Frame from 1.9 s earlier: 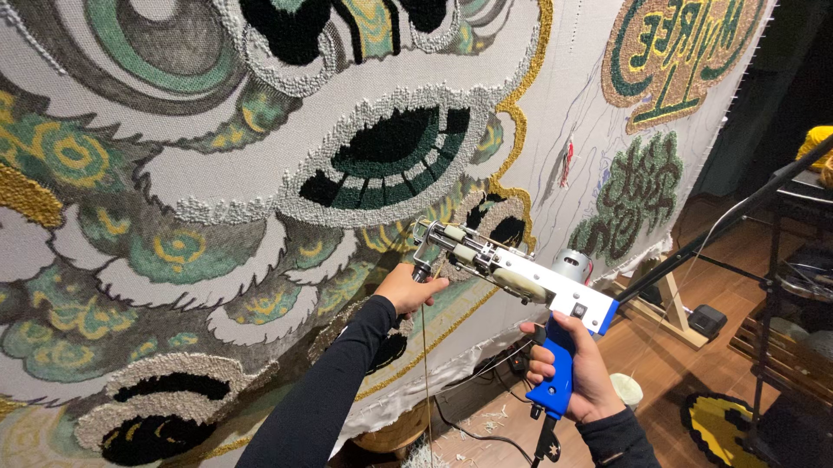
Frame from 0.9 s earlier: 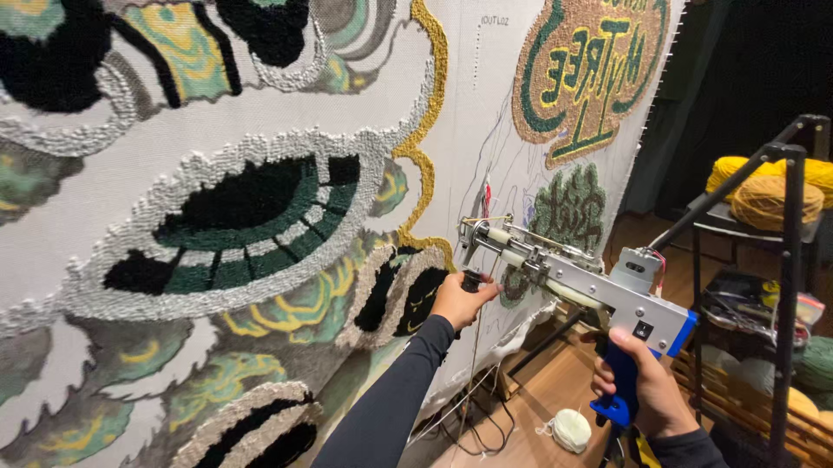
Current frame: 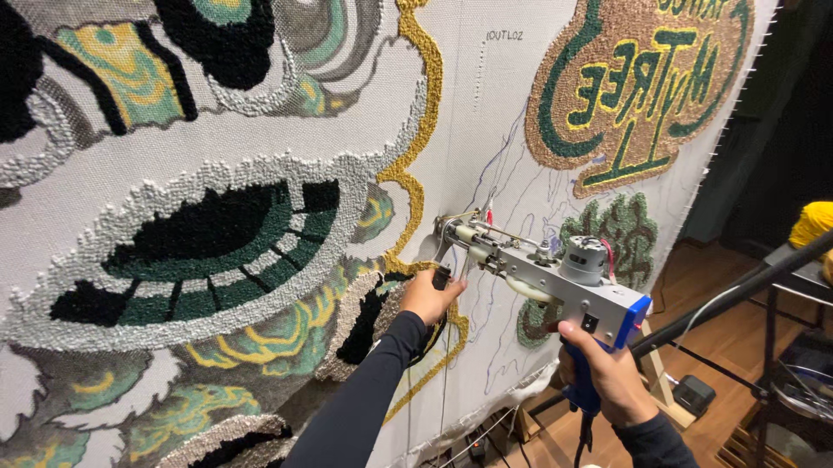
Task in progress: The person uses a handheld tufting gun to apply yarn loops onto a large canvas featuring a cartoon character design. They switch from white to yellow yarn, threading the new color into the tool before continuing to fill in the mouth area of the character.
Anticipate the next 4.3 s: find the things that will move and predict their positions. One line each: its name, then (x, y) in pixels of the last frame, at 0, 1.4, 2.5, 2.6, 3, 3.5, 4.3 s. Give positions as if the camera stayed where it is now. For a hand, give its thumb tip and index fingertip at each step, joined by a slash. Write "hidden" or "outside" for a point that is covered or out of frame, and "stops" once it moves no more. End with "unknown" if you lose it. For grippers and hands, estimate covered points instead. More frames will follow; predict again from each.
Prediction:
silver tufting gun with blue handle: (553, 279) (557, 255) (652, 272) (652, 272) (627, 300) (613, 312) (501, 377)
left hand: (465, 284)/(449, 283) (457, 254)/(437, 258) (534, 273)/(532, 278) (535, 273)/(534, 275) (521, 299)/(516, 298) (503, 330)/(498, 333) (389, 398)/(384, 406)
right hand: (565, 327)/(565, 341) (567, 293)/(569, 307) (696, 328)/(643, 318) (696, 330)/(639, 319) (676, 350)/(629, 352) (678, 364)/(616, 358) (564, 435)/(510, 422)

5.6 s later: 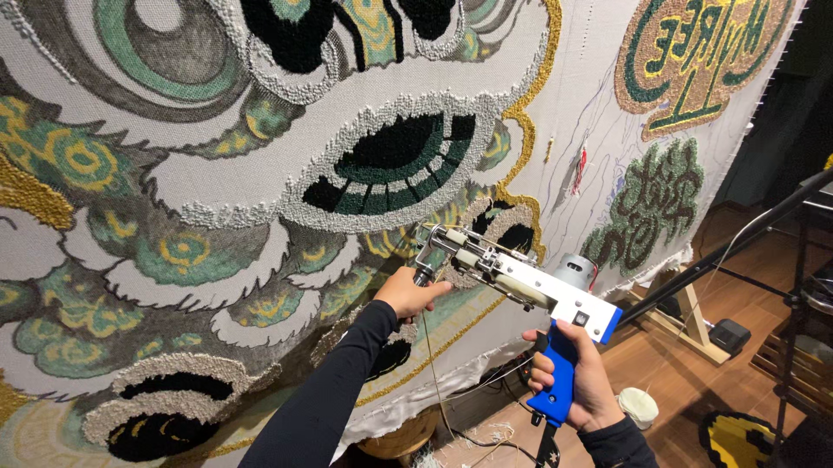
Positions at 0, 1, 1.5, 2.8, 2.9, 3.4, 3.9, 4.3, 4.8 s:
silver tufting gun with blue handle: (536, 287) (537, 283) (538, 283) (509, 262) (506, 260) (500, 259) (503, 257) stops
left hand: (448, 287)/(430, 296) (447, 285)/(428, 292) (447, 284)/(427, 291) (419, 263)/(407, 269) (416, 261)/(406, 268) (410, 257)/(399, 261) (414, 254)/(400, 256) (415, 252)/(400, 251) (418, 252)/(402, 249)
right hand: (563, 325)/(526, 338) (563, 320)/(522, 334) (562, 319)/(523, 333) (513, 291)/(485, 303) (506, 282)/(476, 296) (506, 280)/(481, 300) (509, 281)/(482, 296) (512, 279)/(488, 297) (516, 280)/(486, 294)

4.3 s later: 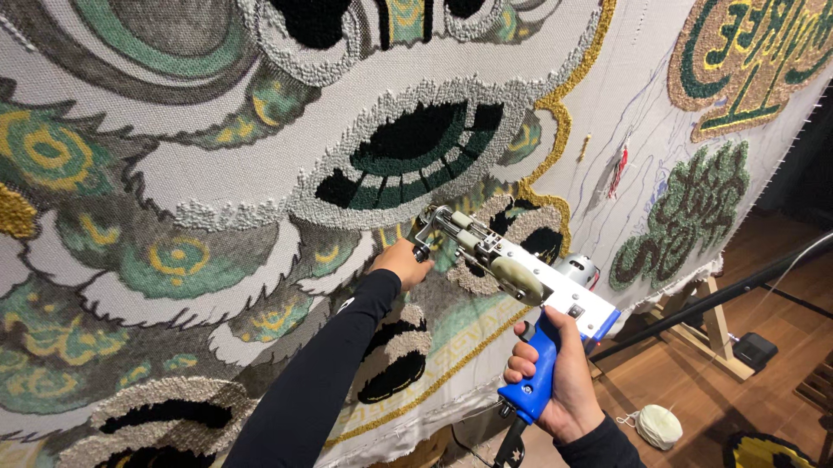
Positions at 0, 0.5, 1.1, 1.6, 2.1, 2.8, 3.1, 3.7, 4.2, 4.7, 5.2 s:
silver tufting gun with blue handle: (538, 276) (541, 275) (544, 274) (549, 272) (554, 271) (559, 265) (562, 264) (566, 260) (571, 256) (575, 253) (578, 250)
left hand: (432, 265)/(415, 262) (435, 265)/(417, 260) (438, 263)/(419, 260) (443, 261)/(428, 263) (447, 259)/(434, 259) (451, 256)/(438, 258) (454, 253)/(436, 248) (459, 251)/(442, 244) (462, 247)/(444, 241) (466, 244)/(453, 245) (469, 242)/(454, 246)
right hand: (552, 309)/(521, 328) (555, 310)/(519, 324) (557, 308)/(526, 326) (562, 307)/(529, 323) (568, 307)/(530, 320) (575, 301)/(543, 320) (580, 300)/(545, 317) (584, 299)/(547, 313) (590, 293)/(551, 307) (595, 290)/(559, 306) (597, 285)/(559, 300)

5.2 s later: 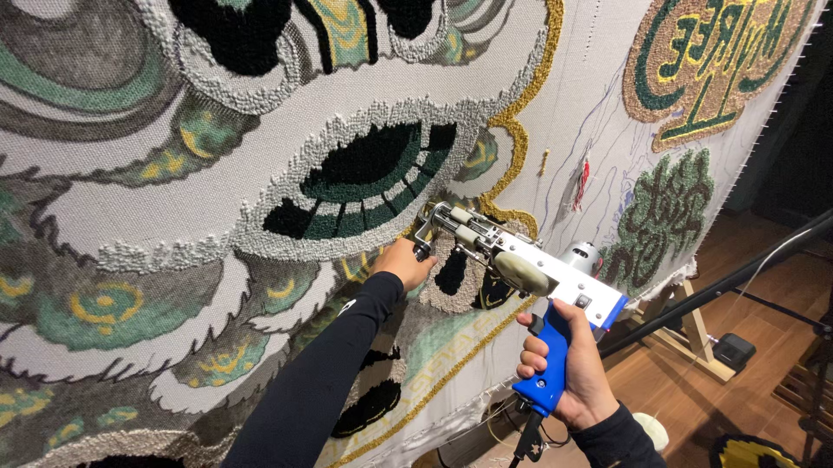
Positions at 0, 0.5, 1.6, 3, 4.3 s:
silver tufting gun with blue handle: (541, 266) (545, 262) (560, 267) (621, 277) (585, 267)
left hand: (435, 261)/(420, 266) (437, 258)/(419, 260) (456, 263)/(445, 268) (517, 283)/(518, 287) (485, 275)/(486, 278)
right hand: (559, 303)/(523, 320) (563, 298)/(527, 315) (578, 308)/(537, 319) (671, 321)/(613, 334) (622, 307)/(572, 320)

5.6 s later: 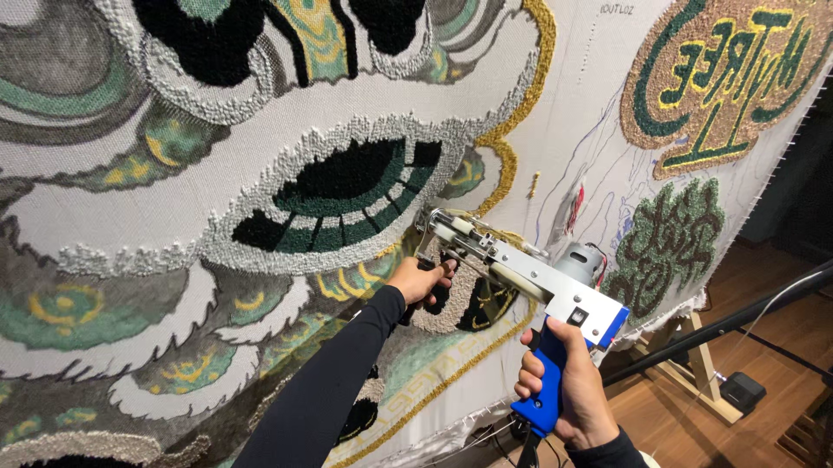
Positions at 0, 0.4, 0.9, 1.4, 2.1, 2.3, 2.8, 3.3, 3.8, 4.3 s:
silver tufting gun with blue handle: (541, 279) (544, 274) (550, 270) (557, 263) (563, 251) (568, 246) (572, 244) (574, 237) (575, 230) (584, 223)
left hand: (452, 261)/(447, 277) (455, 258)/(449, 275) (460, 255)/(452, 272) (463, 249)/(457, 267) (468, 239)/(462, 256) (471, 234)/(464, 251) (475, 229)/(469, 247) (475, 228)/(469, 245) (480, 219)/(471, 237) (485, 214)/(478, 233)
right hand: (555, 321)/(524, 340) (560, 316)/(530, 335) (567, 311)/(536, 330) (573, 302)/(541, 320) (578, 290)/(548, 311) (583, 289)/(550, 307) (587, 285)/(556, 306) (590, 278)/(559, 300) (591, 270)/(561, 293) (600, 264)/(569, 288)

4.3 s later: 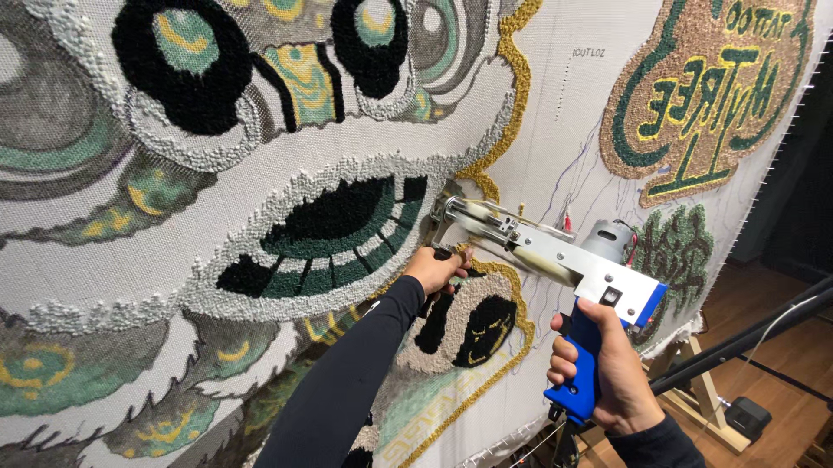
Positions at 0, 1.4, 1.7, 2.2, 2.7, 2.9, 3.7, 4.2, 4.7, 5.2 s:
silver tufting gun with blue handle: (568, 259) (570, 244) (572, 239) (571, 233) (592, 235) (618, 241) (680, 284) (638, 331) (607, 356) (610, 364)
left hand: (471, 251)/(465, 269) (477, 235)/(475, 255) (475, 228)/(474, 248) (477, 221)/(476, 242) (495, 233)/(495, 229) (515, 240)/(517, 234) (550, 272)/(549, 276) (512, 329)/(514, 319) (494, 359)/(493, 358) (489, 369)/(484, 371)
right hand: (586, 302)/(557, 327) (583, 293)/(562, 311) (584, 286)/(566, 306) (582, 279)/(566, 301) (611, 288)/(579, 296) (653, 295)/(605, 294) (728, 350)/(656, 338) (700, 400)/(624, 392) (671, 400)/(616, 409) (682, 416)/(626, 422)

